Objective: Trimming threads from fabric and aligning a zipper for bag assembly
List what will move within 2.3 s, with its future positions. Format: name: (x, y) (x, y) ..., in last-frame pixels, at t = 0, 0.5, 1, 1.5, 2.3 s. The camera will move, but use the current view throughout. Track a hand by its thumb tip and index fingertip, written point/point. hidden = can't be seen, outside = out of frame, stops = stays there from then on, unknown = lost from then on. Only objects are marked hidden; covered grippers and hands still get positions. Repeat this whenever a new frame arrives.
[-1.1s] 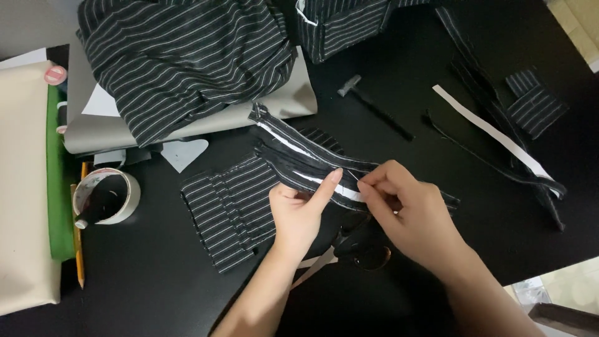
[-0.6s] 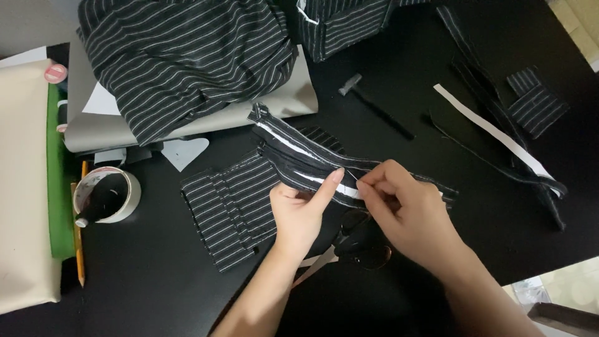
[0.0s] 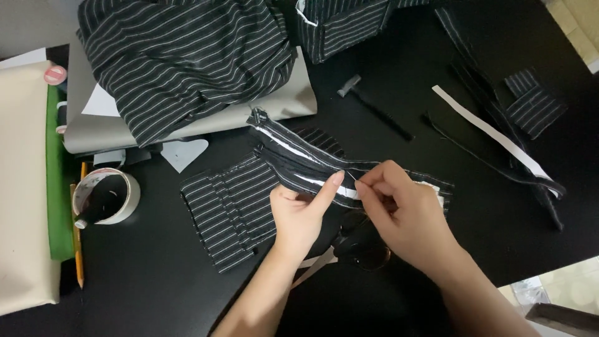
zipper with black pinstriped fabric edging and white backing: (344, 182) (349, 185) (353, 185) (359, 191) (352, 193)
left hand: (339, 179)/(337, 177) (341, 181)/(325, 178) (350, 187)/(339, 181) (351, 192)/(342, 180) (344, 179)/(314, 146)
right hand: (360, 190)/(362, 189) (408, 152)/(402, 145) (368, 177)/(390, 178) (371, 179)/(402, 180) (363, 188)/(381, 184)

